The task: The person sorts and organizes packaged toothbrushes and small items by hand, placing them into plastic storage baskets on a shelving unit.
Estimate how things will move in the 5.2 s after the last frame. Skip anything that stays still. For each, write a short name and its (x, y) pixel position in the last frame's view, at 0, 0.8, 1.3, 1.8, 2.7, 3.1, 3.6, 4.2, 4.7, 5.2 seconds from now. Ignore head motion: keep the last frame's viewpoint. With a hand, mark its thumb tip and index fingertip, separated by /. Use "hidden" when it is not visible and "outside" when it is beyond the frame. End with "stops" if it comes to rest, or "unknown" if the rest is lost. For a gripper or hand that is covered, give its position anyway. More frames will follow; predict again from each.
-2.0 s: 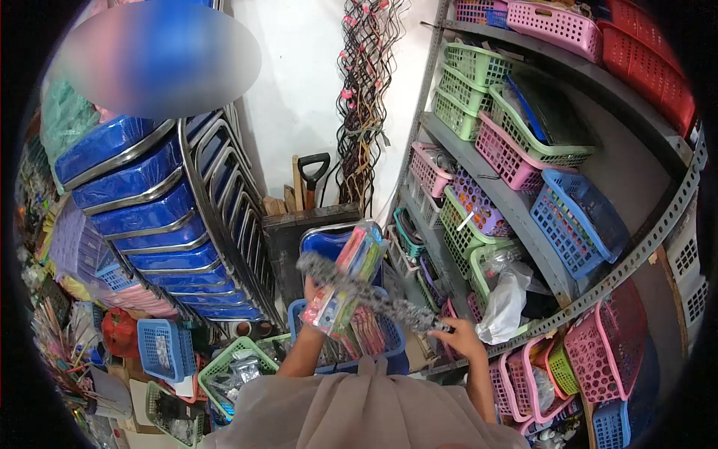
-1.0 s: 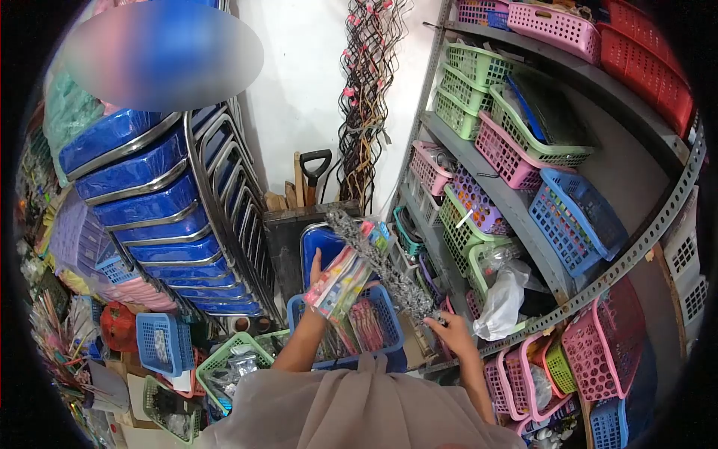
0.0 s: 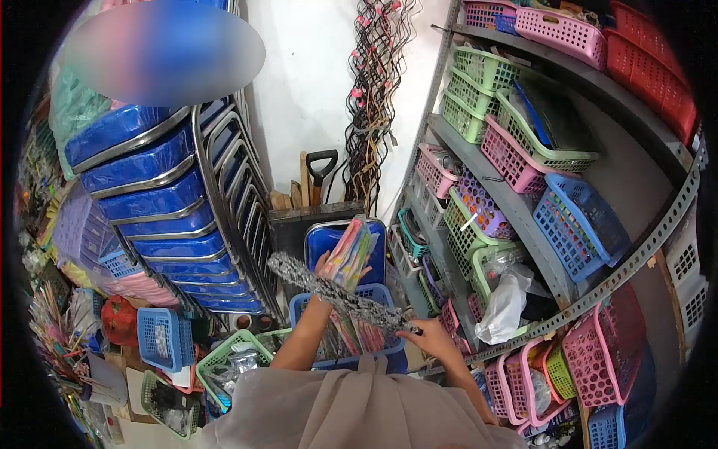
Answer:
gray fluffy duster: (341, 299) (345, 293) (361, 281) (354, 330) (382, 322) stops
bunch of multicolored toothbrush packs: (344, 264) (348, 269) (339, 284) (315, 296) (460, 275) (518, 222) (580, 167) (602, 202) (590, 210) hidden
left hand: (330, 252)/(354, 235) (328, 257)/(358, 251) (319, 282)/(333, 273) (294, 285)/(319, 278) (450, 287)/(452, 279) (510, 254)/(512, 244) (569, 223)/(574, 199) (568, 221)/(575, 199) (565, 223)/(573, 200) (489, 222)/(492, 201)
right hand: (401, 333)/(407, 326) (398, 335)/(407, 332) (404, 325)/(412, 332) (391, 347)/(400, 336) (458, 293)/(464, 283) (529, 252)/(538, 238) (594, 180)/(594, 165) (607, 209)/(609, 208) (601, 204)/(603, 201) (507, 169)/(517, 171)

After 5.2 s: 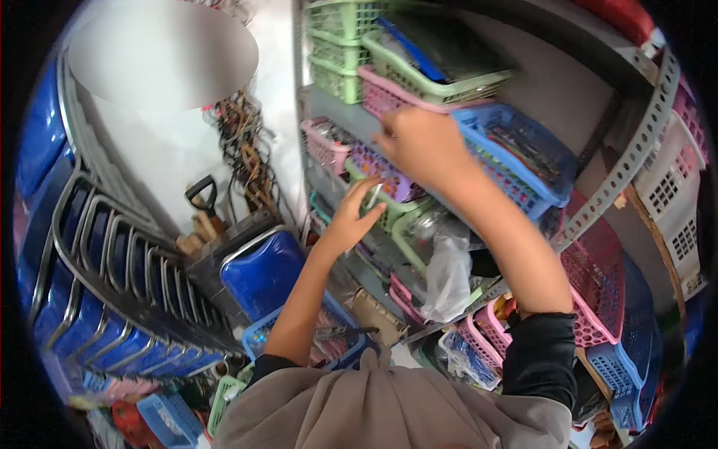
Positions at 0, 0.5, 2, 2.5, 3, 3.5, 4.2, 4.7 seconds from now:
gray fluffy duster: (328, 333) (292, 333) (311, 305) (279, 283) (297, 301) (317, 306) (374, 301) (430, 371)
bunch of pink and green toothbrush packs: hidden hidden (283, 337) (241, 317) (268, 314) (290, 307) (343, 319) (428, 352)
left hand: (385, 207)/(381, 179) (297, 338)/(295, 330) (286, 351)/(279, 347) (256, 339)/(238, 321) (275, 344)/(267, 321) (293, 340)/(291, 315) (339, 351)/(340, 333) (406, 385)/(418, 366)
right hand: (380, 141)/(396, 137) (317, 334)/(320, 328) (351, 338)/(353, 332) (344, 321)/(353, 313) (376, 328)/(386, 312) (401, 332)/(412, 317) (438, 356)/(447, 344) (493, 402)/(505, 392)

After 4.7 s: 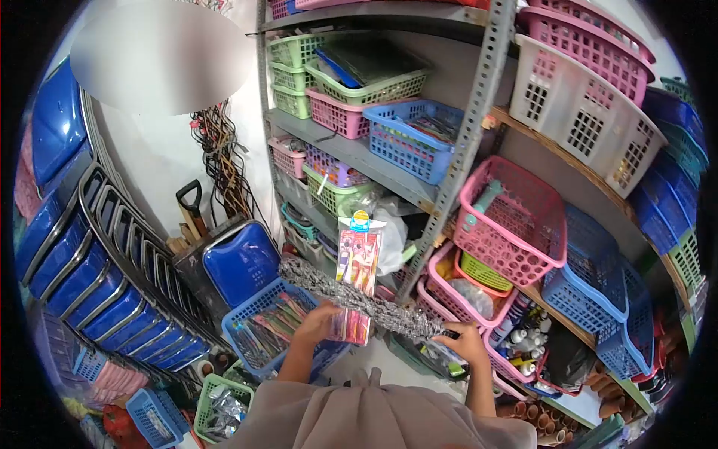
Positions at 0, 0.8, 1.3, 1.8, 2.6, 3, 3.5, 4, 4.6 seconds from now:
gray fluffy duster: (363, 303) (427, 335) (403, 347) (375, 381) (329, 303) (307, 238) (280, 234) (285, 251) (252, 273)
bunch of pink and green toothbrush packs: (356, 281) (403, 331) (387, 333) (368, 327) (295, 305) (268, 278) (248, 258) (262, 263) (240, 273)
left hand: (339, 309)/(352, 298) (381, 347)/(402, 342) (358, 346)/(385, 336) (342, 346)/(371, 326) (277, 314)/(289, 295) (267, 288)/(271, 276) (237, 278)/(252, 262) (234, 281)/(249, 274) (218, 295)/(231, 287)
right hand: (434, 336)/(447, 328) (482, 384)/(488, 375) (470, 385)/(477, 377) (453, 395)/(458, 381) (407, 338)/(413, 334) (373, 287)/(378, 289) (338, 269)/(349, 258) (342, 280)/(354, 276) (317, 279)/(324, 271)

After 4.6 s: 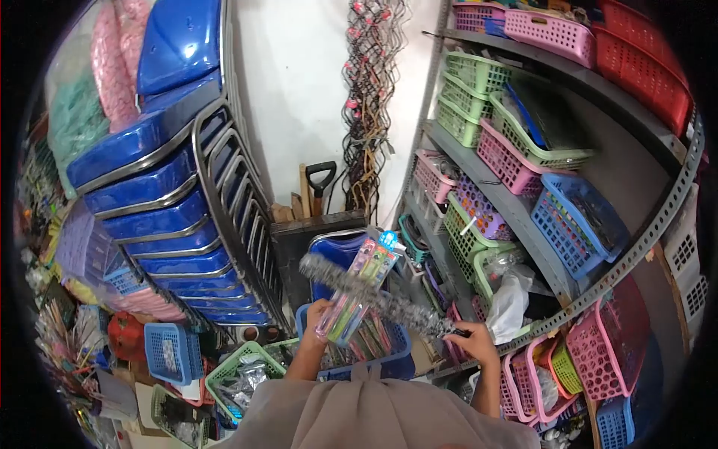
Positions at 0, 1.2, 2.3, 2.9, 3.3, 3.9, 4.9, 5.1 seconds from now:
gray fluffy duster: (380, 300) (337, 326) (350, 300) (350, 288) (364, 337) hidden hidden hidden
bunch of pink and green toothbrush packs: (360, 288) (332, 286) (331, 287) (323, 291) (309, 297) (358, 301) (562, 219) (602, 167)
left hand: (326, 302)/(344, 298) (290, 289)/(329, 281) (300, 283)/(334, 274) (293, 292)/(325, 281) (283, 301)/(310, 289) (336, 310)/(349, 305) (522, 250)/(528, 246) (558, 230)/(566, 215)
right hand: (447, 335)/(455, 328) (417, 345)/(424, 338) (416, 343)/(422, 337) (412, 331)/(417, 333) (399, 351)/(409, 342) (372, 320)/(363, 321) (557, 259)/(567, 242) (606, 206)/(617, 206)

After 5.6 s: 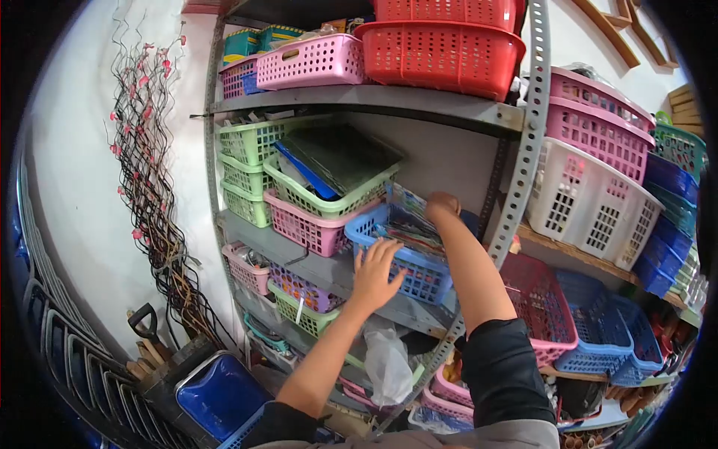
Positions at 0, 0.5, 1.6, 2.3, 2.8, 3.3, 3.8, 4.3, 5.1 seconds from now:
gray fluffy duster: hidden hidden hidden hidden outside outside (271, 438) (313, 408) (307, 400)
bunch of pink and green toothbrush packs: (417, 205) (419, 219) (411, 224) hidden hidden hidden hidden hidden hidden
left hand: (403, 271)/(399, 245) (401, 273)/(400, 245) (399, 272)/(400, 245) (364, 286)/(360, 257) (259, 397)/(251, 381) outside outside (313, 440)/(307, 442) (287, 443)/(287, 438)
right hand: (432, 215)/(435, 212) (435, 219)/(439, 218) (425, 237)/(432, 238) (352, 201)/(356, 200) (267, 393)/(275, 389) (313, 446)/(313, 441) outside/(322, 444) (340, 441)/(345, 441) (340, 443)/(343, 442)

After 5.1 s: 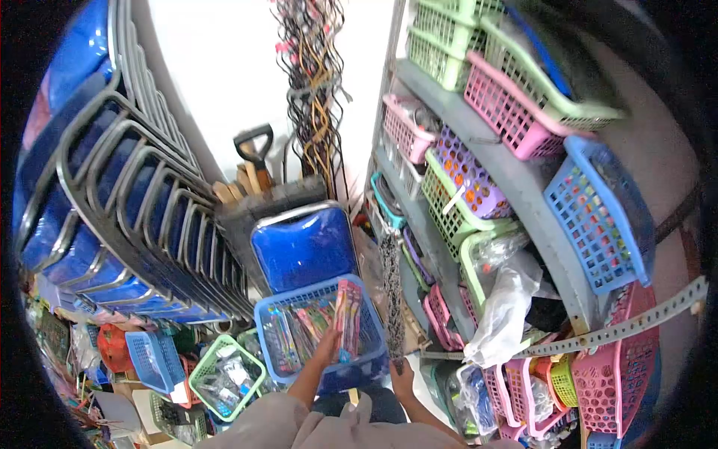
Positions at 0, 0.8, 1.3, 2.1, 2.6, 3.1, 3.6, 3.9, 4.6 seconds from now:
gray fluffy duster: (393, 299) (380, 308) (471, 303) (447, 320) (422, 328) (373, 345) (403, 309) (405, 317) (351, 352)
bunch of pink toothbrush packs: (347, 320) (355, 302) (386, 325) (393, 347) (370, 318) (380, 308) (375, 311) (383, 313) (370, 303)
left hand: (340, 331)/(343, 325) (346, 343)/(346, 295) (376, 362)/(382, 334) (371, 377)/(407, 334) (320, 301)/(374, 301) (328, 300)/(376, 294) (328, 302)/(371, 301) (337, 300)/(379, 301) (343, 299)/(380, 299)
right hand: (391, 363)/(393, 362) (445, 356)/(466, 338) (487, 376)/(510, 362) (476, 382)/(499, 366) (448, 389)/(473, 373) (428, 395)/(445, 379) (435, 376)/(455, 364) (430, 389)/(449, 378) (410, 403)/(421, 389)

